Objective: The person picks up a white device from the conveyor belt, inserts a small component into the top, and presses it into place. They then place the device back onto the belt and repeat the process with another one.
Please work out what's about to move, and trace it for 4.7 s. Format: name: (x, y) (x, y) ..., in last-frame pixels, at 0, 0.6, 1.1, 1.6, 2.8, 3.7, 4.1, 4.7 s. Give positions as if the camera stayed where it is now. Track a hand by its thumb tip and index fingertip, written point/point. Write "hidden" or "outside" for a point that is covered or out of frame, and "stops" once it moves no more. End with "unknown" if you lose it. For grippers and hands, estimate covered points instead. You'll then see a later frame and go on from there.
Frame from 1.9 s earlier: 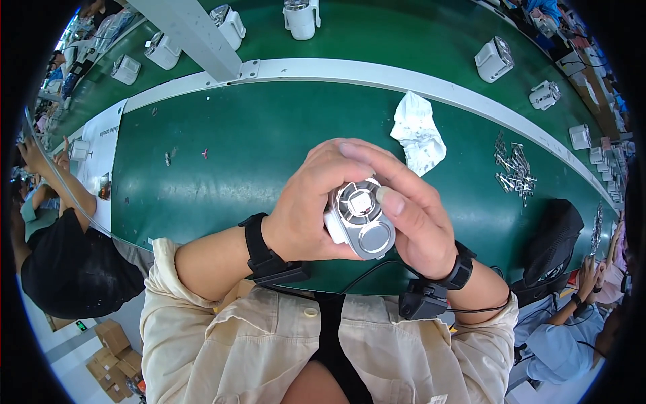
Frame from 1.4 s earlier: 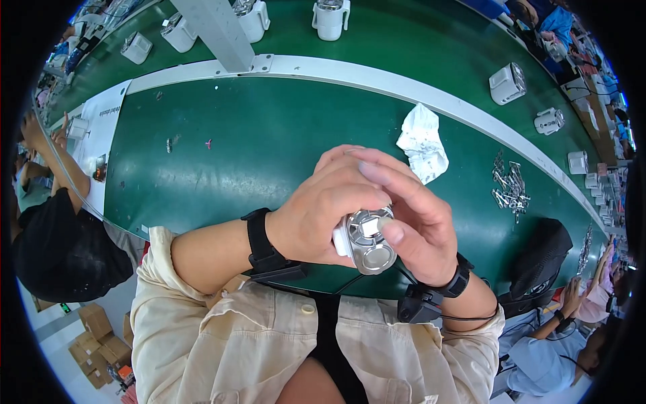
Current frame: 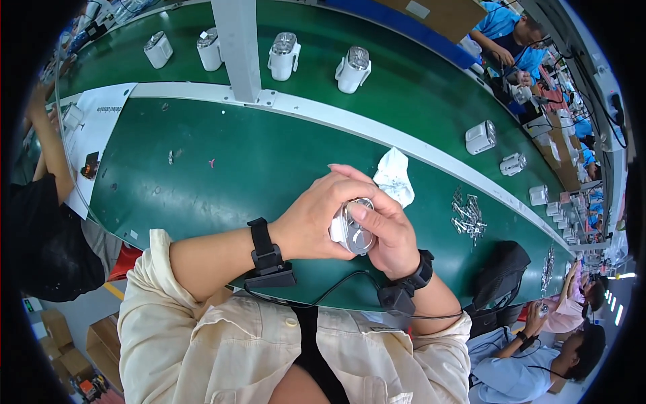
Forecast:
white device with chrome top: (353, 226) (354, 228) (422, 104) (459, 130) stops
white device with chrome top: (353, 70) (353, 70) (353, 70) (371, 75) (353, 207) (350, 214) (365, 233) (353, 228)
left hand: (358, 242)/(371, 191) (358, 261)/(368, 184) (367, 236)/(351, 149) (363, 213)/(335, 135) (348, 213)/(345, 169) (350, 226)/(347, 179) (360, 252)/(370, 193) (364, 242)/(365, 198)
right hand: (357, 204)/(339, 180) (361, 221)/(346, 182) (425, 102)/(439, 90) (378, 74)/(404, 52) (379, 205)/(383, 206) (363, 220)/(355, 196) (379, 229)/(368, 198) (368, 239)/(370, 213)

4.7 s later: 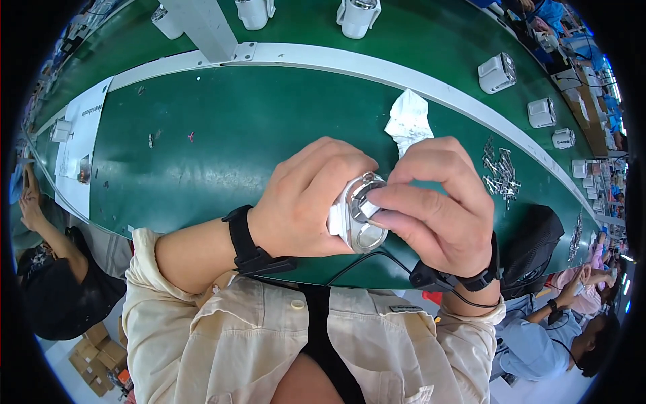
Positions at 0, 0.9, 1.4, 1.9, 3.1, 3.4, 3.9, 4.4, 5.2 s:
white device with chrome top: (358, 212) (360, 207) (359, 206) (356, 201) (357, 194) (452, 95) (506, 72) stops
white device with chrome top: (358, 15) (358, 15) (358, 15) (358, 15) (358, 15) (358, 15) (358, 15) (354, 219) (358, 209)
left hand: (378, 220)/(375, 168) (372, 219)/(369, 169) (372, 214)/(367, 167) (369, 209)/(359, 163) (362, 222)/(361, 150) (370, 219)/(356, 117) (368, 199)/(349, 109) (353, 250)/(395, 155) (361, 226)/(372, 151)
right hand: (380, 223)/(381, 192) (366, 210)/(378, 190) (368, 199)/(361, 168) (360, 187)/(349, 161) (364, 175)/(344, 150) (481, 74)/(465, 54) (445, 24)/(466, 11) (388, 237)/(345, 149) (381, 194)/(385, 179)

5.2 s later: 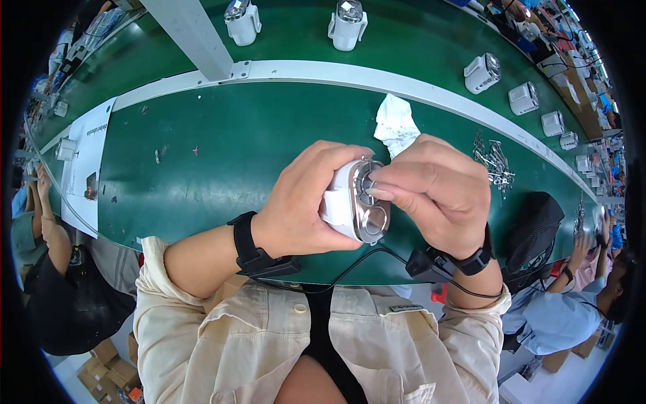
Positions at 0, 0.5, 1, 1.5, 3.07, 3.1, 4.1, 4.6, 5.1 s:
white device with chrome top: (355, 201) (359, 200) (366, 205) (365, 194) (392, 169) (406, 139) (476, 65) stops
white device with chrome top: (347, 25) (347, 25) (347, 25) (347, 25) (347, 25) (347, 25) (358, 201) (355, 188) (357, 182)
left hand: (363, 227)/(368, 153) (361, 237)/(369, 157) (359, 239)/(377, 166) (357, 243)/(365, 159) (366, 249)/(371, 149) (366, 244)/(365, 140) (364, 228)/(370, 129) (367, 223)/(362, 143) (365, 208)/(357, 143)
right hand: (379, 192)/(381, 176) (374, 184)/(367, 147) (371, 202)/(356, 149) (367, 190)/(346, 139) (416, 140)/(381, 122) (439, 112)/(408, 94) (401, 218)/(347, 127) (385, 192)/(388, 168) (379, 178)/(381, 160)

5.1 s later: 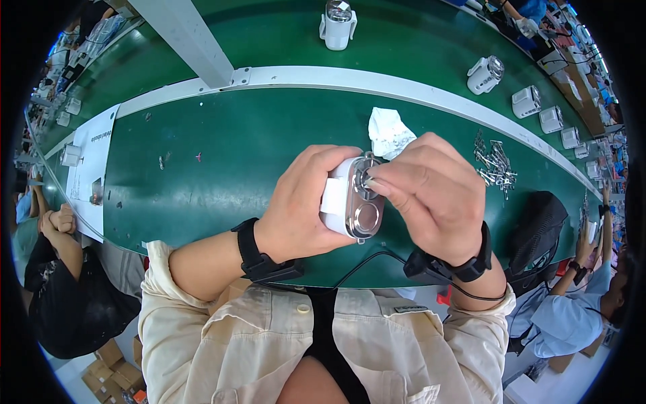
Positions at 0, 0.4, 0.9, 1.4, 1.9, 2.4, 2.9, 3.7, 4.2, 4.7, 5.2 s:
white device with chrome top: (353, 198) (349, 196) (358, 199) (356, 190) (359, 187) (356, 183) (360, 193) (354, 185) (334, 32) (346, 30) (346, 30)
white device with chrome top: (338, 24) (338, 24) (338, 24) (338, 24) (338, 24) (338, 24) (338, 24) (338, 24) (338, 24) (419, 42) (344, 168)
left hand: (367, 218)/(357, 152) (365, 214)/(357, 154) (369, 218)/(364, 153) (367, 219)/(359, 149) (370, 212)/(364, 147) (369, 206)/(361, 142) (369, 214)/(367, 150) (363, 223)/(355, 139) (364, 177)/(304, 98) (363, 176)/(308, 97) (369, 208)/(339, 115)
right hand: (379, 189)/(380, 171) (377, 202)/(376, 174) (372, 174)/(337, 150) (379, 181)/(374, 155) (391, 184)/(389, 159) (384, 197)/(382, 168) (375, 187)/(343, 143) (372, 150)/(338, 140) (341, 17)/(342, 15) (423, 57)/(440, 24) (380, 206)/(382, 136)

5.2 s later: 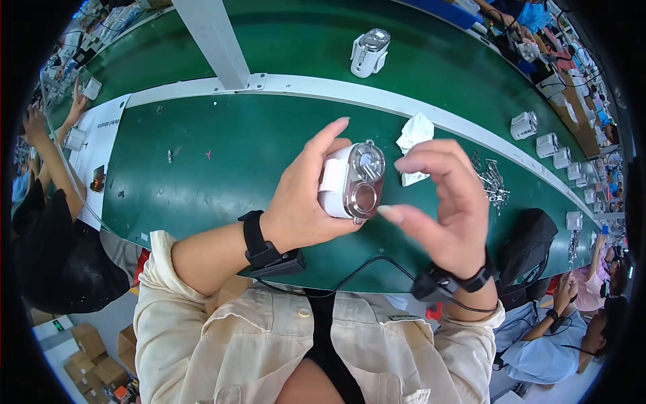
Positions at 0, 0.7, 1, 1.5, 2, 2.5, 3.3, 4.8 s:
white device with chrome top: (352, 181) (357, 204) (351, 200) (352, 190) (356, 201) (365, 211) (356, 197) (410, 63)
crumpled white cloth: (415, 143) (415, 143) (415, 143) (415, 143) (415, 143) (415, 143) (415, 143) (428, 149)
left hand: (371, 220)/(350, 130) (368, 226)/(354, 147) (363, 221)/(347, 144) (362, 212)/(345, 145) (361, 228)/(352, 144) (367, 228)/(359, 146) (362, 220)/(349, 134) (334, 134)/(318, 99)
right hand: (383, 218)/(391, 155) (381, 187)/(387, 177) (382, 193)/(384, 178) (379, 202)/(377, 176) (392, 179)/(370, 152) (371, 199)/(350, 173) (383, 167)/(343, 152) (425, 149)/(428, 139)

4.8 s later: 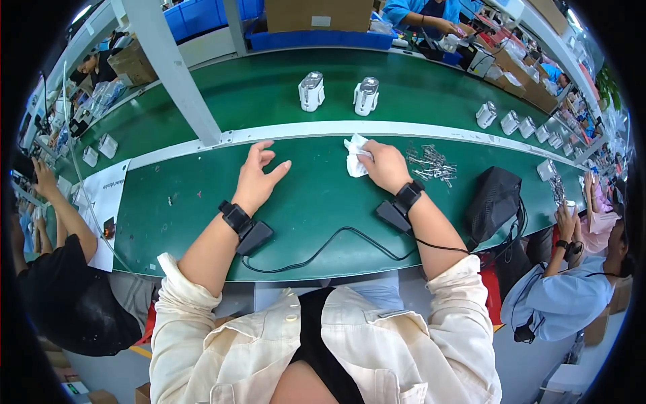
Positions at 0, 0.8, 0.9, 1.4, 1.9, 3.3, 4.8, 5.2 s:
crumpled white cloth: (357, 155) (334, 145) stops
left hand: (283, 167)/(267, 145) (242, 154)/(239, 145) (243, 155)/(241, 146) (247, 157)/(241, 148) (243, 141)/(247, 153) (257, 143)/(250, 145) (210, 132)/(194, 127) (210, 132)/(194, 127)
right hand: (359, 157)/(360, 150) (359, 129)/(365, 133) (366, 127)/(371, 133) (372, 127)/(373, 136) (392, 122)/(398, 135) (275, 169)/(268, 149) (270, 168)/(265, 156) (271, 168)/(264, 156)

